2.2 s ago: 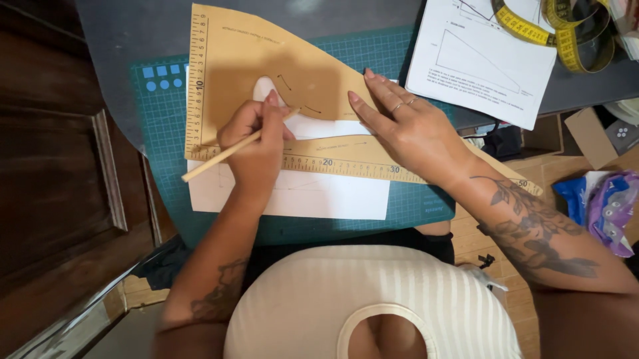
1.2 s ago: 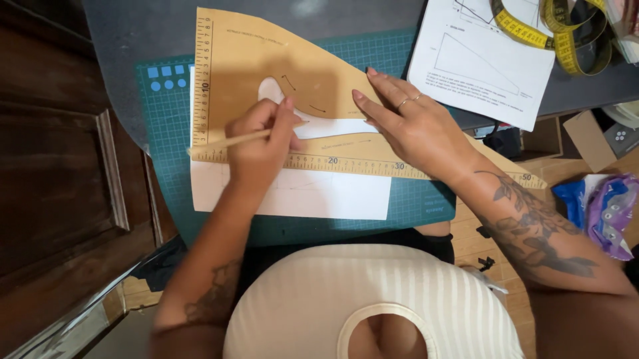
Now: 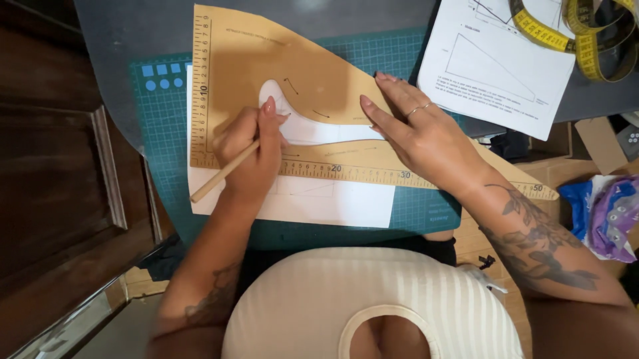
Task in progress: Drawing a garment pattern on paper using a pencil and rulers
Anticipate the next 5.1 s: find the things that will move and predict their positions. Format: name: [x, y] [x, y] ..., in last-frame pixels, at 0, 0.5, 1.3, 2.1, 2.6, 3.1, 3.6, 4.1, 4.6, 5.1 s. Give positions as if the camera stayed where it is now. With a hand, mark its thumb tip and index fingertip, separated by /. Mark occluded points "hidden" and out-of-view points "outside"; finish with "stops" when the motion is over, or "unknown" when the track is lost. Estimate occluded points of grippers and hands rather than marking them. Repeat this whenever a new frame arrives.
wooden pencil: [240, 159] [243, 160] [248, 158] [247, 159] [239, 158] [237, 157] [251, 153] [257, 151] [262, 147] [220, 165]
left hand: [270, 106]/[278, 133] [275, 111]/[286, 133] [279, 111]/[291, 130] [282, 113]/[287, 138] [271, 113]/[285, 135] [269, 109]/[284, 131] [289, 116]/[298, 134] [296, 113]/[301, 137] [302, 113]/[297, 140] [233, 101]/[250, 96]

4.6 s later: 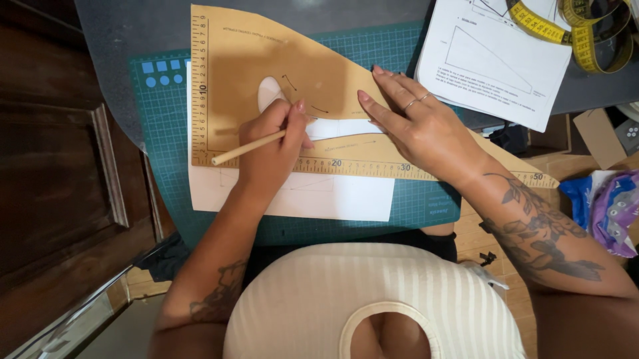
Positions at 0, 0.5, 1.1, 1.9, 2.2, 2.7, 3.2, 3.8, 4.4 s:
wooden pencil: [263, 142] [220, 160] [241, 155] [241, 161] [253, 164] [263, 151] [269, 144] [261, 126] [293, 142]
left hand: [301, 107]/[297, 134] [233, 95]/[250, 91] [252, 109]/[253, 105] [249, 116]/[246, 97] [286, 126]/[303, 130] [296, 115]/[309, 127] [303, 111]/[314, 125] [300, 98]/[312, 120] [324, 110]/[325, 128]
right hand: [375, 116]/[363, 93] [379, 116]/[363, 93] [377, 117]/[364, 94] [377, 117]/[364, 94] [383, 113]/[364, 94] [378, 113]/[363, 92] [385, 110]/[363, 93] stops

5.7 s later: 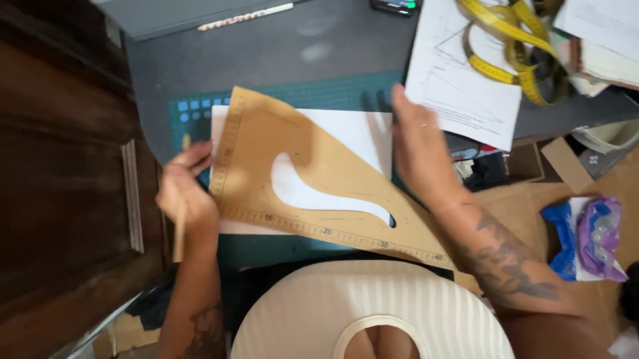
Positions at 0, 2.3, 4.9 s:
wooden pencil: [182, 199] [171, 175] [259, 147]
tan curved pattern ruler: [312, 183] [568, 52] [568, 52]
white sheet with pencil pattern: [302, 173] [302, 173] [315, 144]
left hand: [172, 170]/[195, 150] [140, 155]/[188, 114] [288, 165]/[280, 114]
right hand: [394, 133]/[394, 97] [544, 111]/[540, 87] [601, 91]/[612, 82]

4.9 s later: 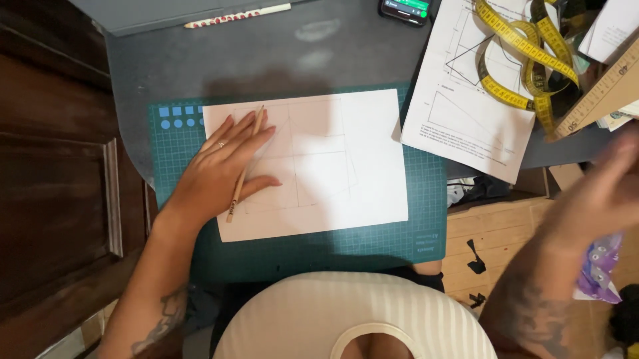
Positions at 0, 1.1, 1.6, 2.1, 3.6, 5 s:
wooden pencil: [247, 164] [278, 185] [280, 186] [247, 206] [230, 228] [224, 230]
tan curved pattern ruler: [609, 90] [609, 90] outside [445, 101] [314, 151] [319, 155]
white sheet with pencil pattern: [308, 164] [305, 168] [306, 169] [300, 166] [299, 177] [299, 177]
left hand: [278, 183]/[272, 130] [312, 196]/[294, 150] [313, 188]/[295, 153] [275, 188]/[277, 166] [284, 230]/[235, 189] [258, 211]/[238, 197]
right hand: [630, 141]/outside [621, 73]/outside [636, 66]/[638, 74] [584, 230]/[609, 181] [342, 125]/[361, 78] [340, 165]/[340, 105]

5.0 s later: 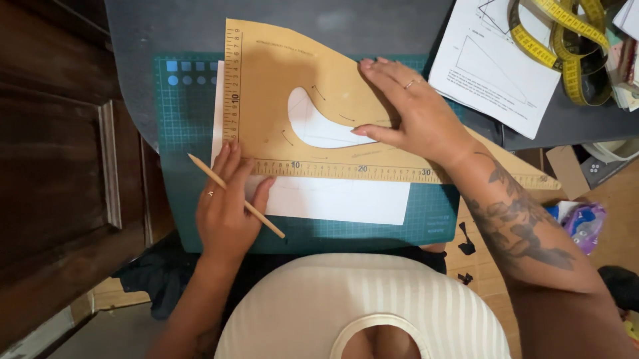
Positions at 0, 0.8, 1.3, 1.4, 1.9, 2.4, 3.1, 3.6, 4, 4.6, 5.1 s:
wooden pencil: [237, 196] [229, 205] [228, 207] [229, 209] [227, 199] [223, 193] [223, 192] [225, 192] [225, 193] [231, 200] [235, 202]
left hand: [272, 178]/[252, 162] [271, 191]/[249, 168] [264, 189]/[247, 170] [266, 190]/[247, 174] [263, 180]/[246, 165] [255, 176]/[243, 159] [252, 174]/[243, 159] [252, 173]/[243, 163] [251, 173]/[242, 162] [253, 179]/[246, 168] [259, 182]/[251, 171]
right hand: [359, 132]/[365, 66] [350, 149]/[381, 89] [345, 137]/[375, 74] [349, 139]/[373, 72] [353, 125]/[361, 53] [349, 130]/[365, 61] [350, 136]/[367, 69] [375, 136]/[369, 73] [376, 132]/[368, 78] [379, 130]/[369, 78] [383, 132]/[373, 80]

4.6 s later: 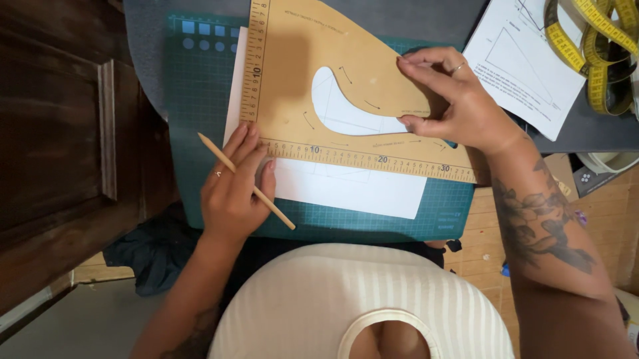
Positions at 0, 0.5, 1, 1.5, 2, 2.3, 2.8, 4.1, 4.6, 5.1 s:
wooden pencil: [247, 181] [251, 183] [247, 181] [248, 185] [251, 185] [249, 187] [251, 191] [250, 185] [252, 195] [250, 196]
left hand: [272, 160]/[265, 148] [278, 164]/[270, 151] [277, 164]/[269, 149] [276, 165]/[268, 152] [277, 165]/[270, 151] [278, 168]/[269, 153] [277, 171]/[270, 156] [278, 166]/[268, 148] [279, 175]/[268, 157] [278, 177]/[268, 159]
right hand: [404, 121]/[403, 63] [407, 122]/[407, 66] [407, 128]/[411, 73] [405, 119]/[404, 65] [407, 116]/[405, 62] [407, 118]/[406, 66] [407, 118]/[406, 68] [406, 119]/[405, 66] [405, 120]/[404, 69] [405, 125]/[406, 76]

